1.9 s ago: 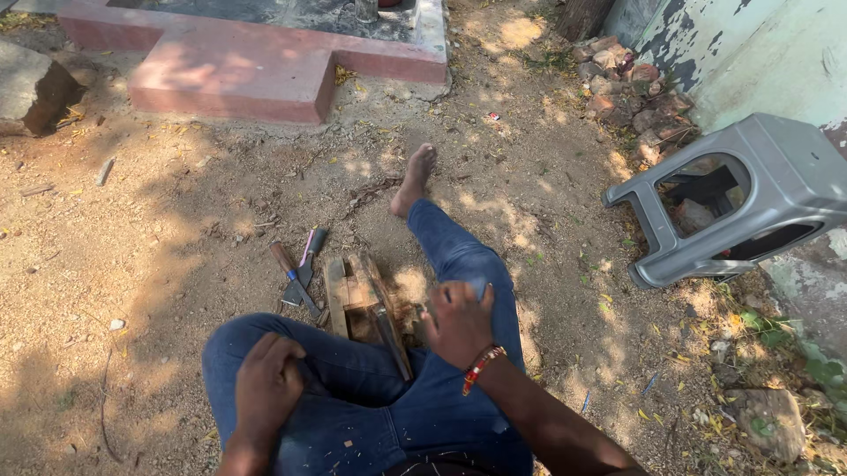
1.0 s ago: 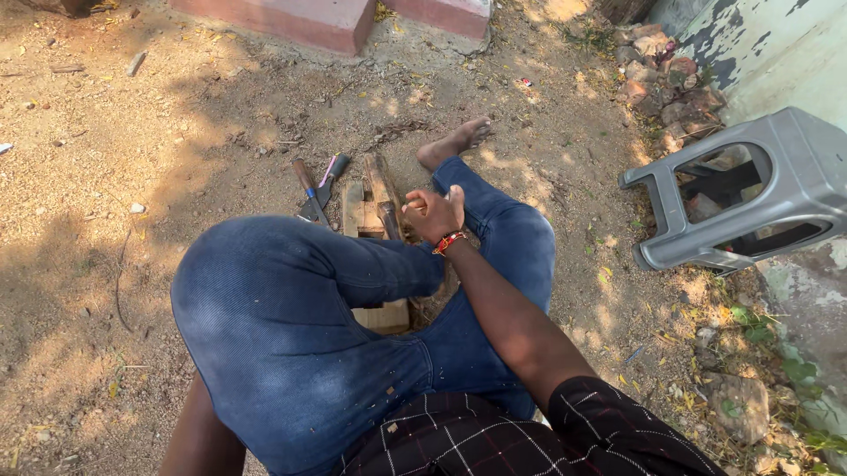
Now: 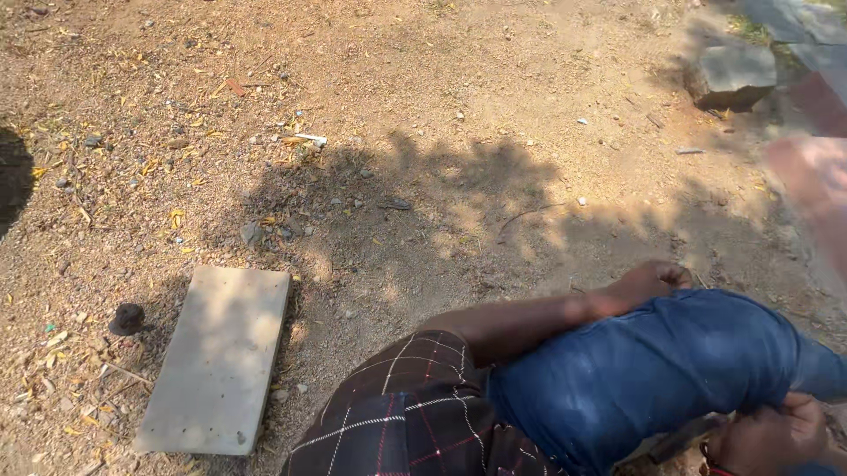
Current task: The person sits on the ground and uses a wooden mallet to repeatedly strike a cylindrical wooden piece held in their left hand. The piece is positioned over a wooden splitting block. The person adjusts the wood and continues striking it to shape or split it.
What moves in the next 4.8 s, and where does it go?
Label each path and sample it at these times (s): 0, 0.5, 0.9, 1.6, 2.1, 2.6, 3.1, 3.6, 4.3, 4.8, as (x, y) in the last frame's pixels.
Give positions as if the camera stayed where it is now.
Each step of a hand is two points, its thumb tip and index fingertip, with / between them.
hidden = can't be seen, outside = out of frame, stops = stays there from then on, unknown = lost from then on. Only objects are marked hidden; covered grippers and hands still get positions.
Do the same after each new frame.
left hand: (684, 296)/(685, 298) (662, 262)/(666, 270) (591, 240)/(601, 259) (671, 393)/(665, 382) (657, 378)/(647, 369) (658, 374)/(648, 368) (661, 366)/(652, 360) (664, 365)/(655, 356) (676, 350)/(681, 333) (687, 335)/(676, 306)
right hand: (762, 398)/(771, 395) (714, 386)/(717, 374) (661, 347)/(669, 336) (627, 441)/(647, 423) (786, 342)/(810, 347) (764, 405)/(796, 402) (677, 435)/(728, 441) (663, 444)/(690, 450) (674, 446)/(705, 446) (671, 454)/(695, 457)

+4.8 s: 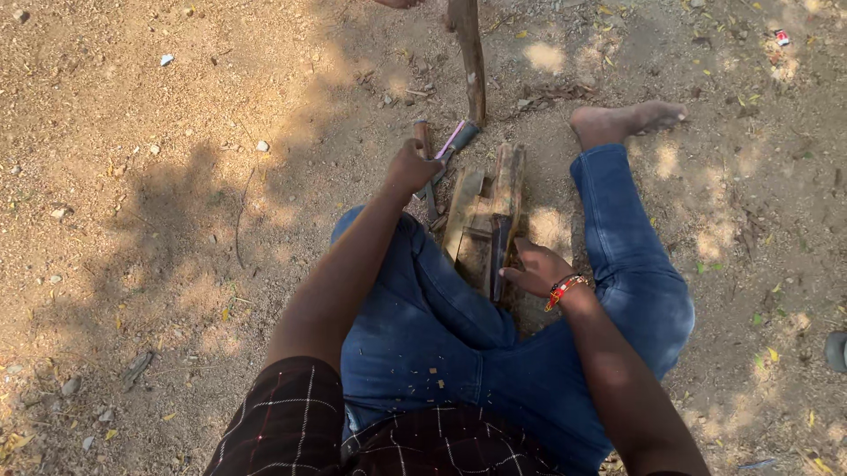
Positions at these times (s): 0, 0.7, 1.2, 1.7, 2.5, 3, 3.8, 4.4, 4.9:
wooden mallet with dark handle: (504, 212) (504, 212) (504, 212) (504, 212) (500, 222) (530, 219) (507, 212) (508, 218) (575, 153)
long wooden branch: (470, 56) (482, 67) (484, 79) (463, 88) (482, 129) (485, 137) (477, 141) stops
narrow chisel with brown handle and blue band: (425, 148) (425, 148) (425, 148) (425, 148) (425, 148) (425, 148) (408, 122) (390, 146) (397, 133)
left hand: (443, 163)/(419, 140) (485, 112)/(461, 95) (498, 117)/(485, 108) (472, 146)/(456, 132) (480, 204)/(461, 193) (478, 224)/(473, 191) (425, 168)/(404, 152) (431, 168)/(424, 151) (444, 165)/(428, 150)
right hand: (503, 273)/(518, 249) (461, 290)/(482, 257) (454, 298)/(484, 271) (492, 255)/(520, 221) (493, 279)/(502, 273) (510, 247)/(514, 256) (491, 243)/(494, 250) (504, 237)/(501, 246) (564, 215)/(541, 191)

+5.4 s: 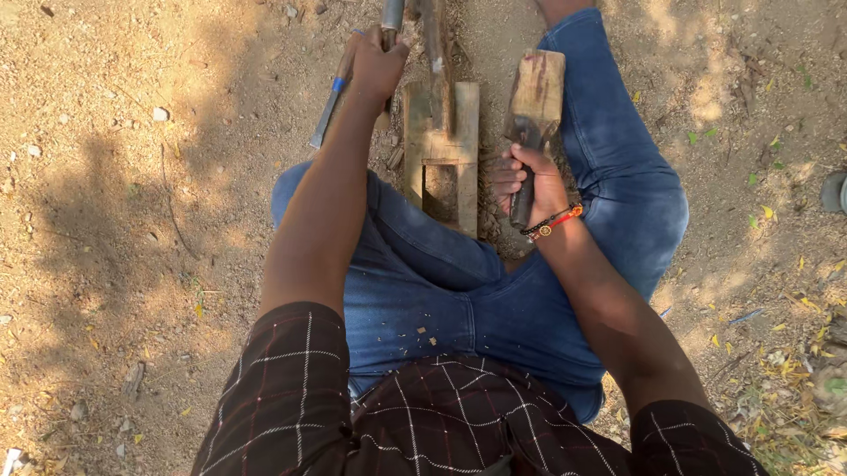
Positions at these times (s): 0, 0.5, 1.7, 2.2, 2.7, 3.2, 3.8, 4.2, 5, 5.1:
wooden mallet with dark handle: (533, 122) (530, 138) (708, 34) (573, 120) (545, 19) (541, 18) (626, 29) (601, 102) (597, 102) (693, 82)
wide chisel with grey cylindrical handle: (390, 33) (440, 65) (474, 39) (461, 30) (451, 50) (441, 70) (460, 52) (428, 34) (448, 44) (450, 54)
left hand: (407, 51)/(396, 49) (446, 16)/(440, 13) (499, 39)/(473, 49) (491, 25)/(466, 43) (494, 46)/(483, 46) (470, 44)/(459, 54) (490, 57)/(476, 54) (468, 38)/(447, 49) (471, 57)/(452, 55) (471, 59)/(451, 55)
right hand: (517, 145)/(513, 151) (509, 174)/(508, 166) outside (522, 151)/(548, 121) (564, 35)/outside (563, 48)/outside (552, 40)/outside (529, 142)/(572, 104) (531, 147)/(598, 103) (582, 131)/(698, 100)

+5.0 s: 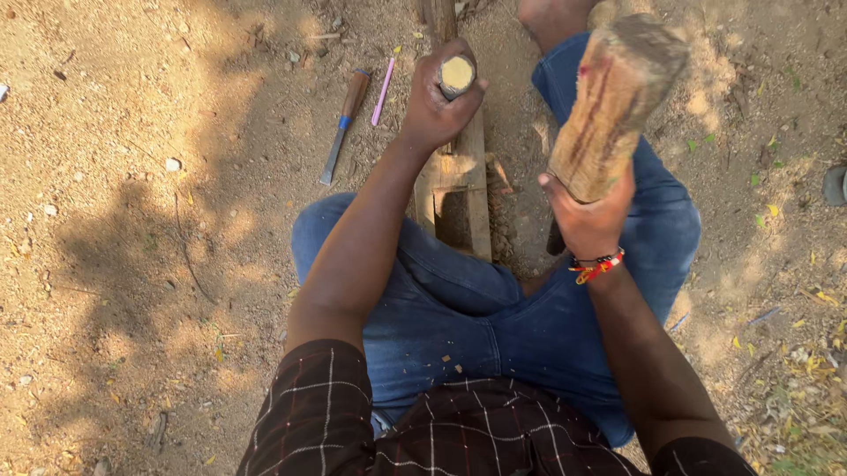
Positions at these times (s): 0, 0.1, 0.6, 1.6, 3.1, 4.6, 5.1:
wooden mallet with dark handle: (606, 126) (699, 105) (521, 107) (746, 84) (543, 37) (614, 75) (529, 66)
wide chisel with grey cylindrical handle: (455, 77) (457, 86) (461, 84) (468, 81) (474, 71) (470, 66) (460, 76)
left hand: (483, 90)/(466, 89) (483, 92)/(465, 90) (483, 100)/(475, 89) (506, 96)/(481, 88) (505, 68)/(489, 78) (503, 65)/(484, 78) (492, 68)/(490, 67)
right hand: (546, 170)/(607, 126) (597, 154)/(704, 120) (552, 139)/(569, 76) (658, 72)/(691, 40) (588, 73)/(606, 3) (569, 117)/(638, 60) (557, 108)/(583, 29)

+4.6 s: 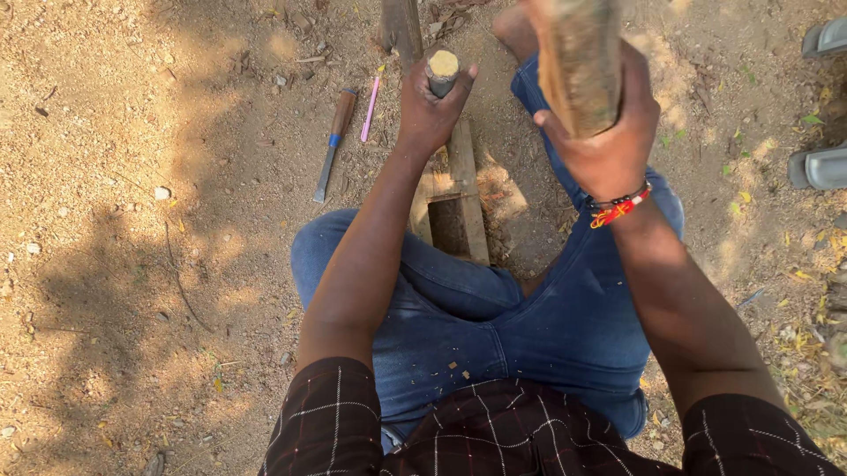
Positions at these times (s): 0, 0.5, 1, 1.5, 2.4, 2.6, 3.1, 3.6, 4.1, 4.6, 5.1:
wooden mallet with dark handle: (582, 69) (500, 66) (500, 54) (681, 55) (661, 23) (499, 67) (741, 64) (734, 122) (507, 61) (580, 74) (659, 88)
wide chisel with grey cylindrical handle: (442, 71) (433, 82) (439, 76) (445, 69) (447, 84) (442, 95) (443, 83) (436, 84) (448, 99) (441, 95) (420, 88)
left hand: (475, 67)/(457, 82) (464, 72)/(462, 71) (474, 66)/(463, 63) (476, 76)/(463, 86) (474, 83)/(462, 87) (471, 85)/(450, 93) (469, 81)/(454, 88) (466, 73)/(449, 87) (474, 95)/(456, 97) (470, 92)/(452, 105) (449, 85)/(435, 96)
right hand: (543, 114)/(604, 52) (531, 105)/(549, 26) (537, 52)/outside (587, 70)/(609, 58) (568, 21)/outside (529, 117)/(549, 44) (676, 36)/(735, 10) (658, 112)/(731, 82) (536, 106)/(566, 74) (633, 26)/outside (572, 151)/(614, 130)

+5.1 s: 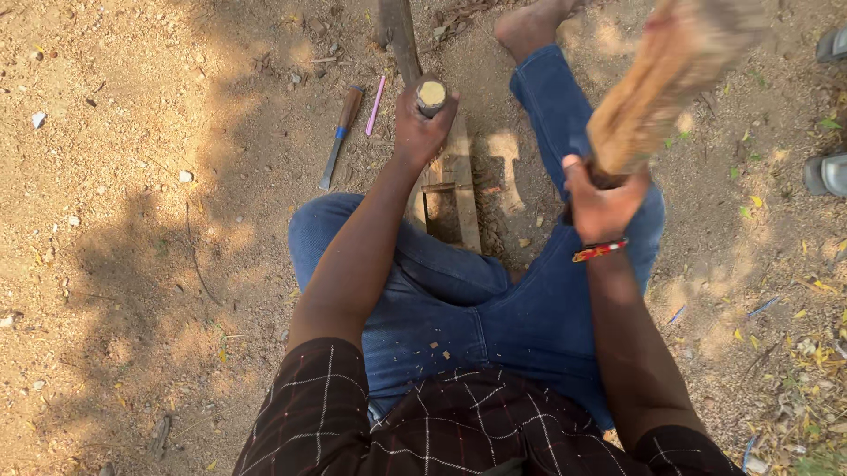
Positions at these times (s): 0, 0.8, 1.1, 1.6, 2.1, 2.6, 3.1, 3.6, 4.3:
wooden mallet with dark handle: (655, 95) (626, 114) (571, 124) (503, 137) (601, 112) (598, 111) (599, 107) (750, 134) (560, 92)
wide chisel with grey cylindrical handle: (430, 98) (452, 107) (453, 109) (403, 87) (411, 97) (423, 96) (422, 97) (446, 101) (397, 83)
left hand: (457, 95)/(443, 106) (473, 105)/(459, 114) (475, 106)/(464, 116) (434, 95)/(425, 96) (442, 87)/(423, 100) (452, 90)/(436, 100) (453, 90)/(435, 103) (472, 101)/(455, 110) (429, 78)/(420, 83)
right hand: (572, 156)/(613, 135) (564, 166)/(601, 143) (835, 53)/outside (539, 189)/(558, 168) (561, 156)/(576, 154) (559, 154)/(571, 150) (559, 155)/(572, 152) (742, 110)/(727, 101) (552, 171)/(579, 151)

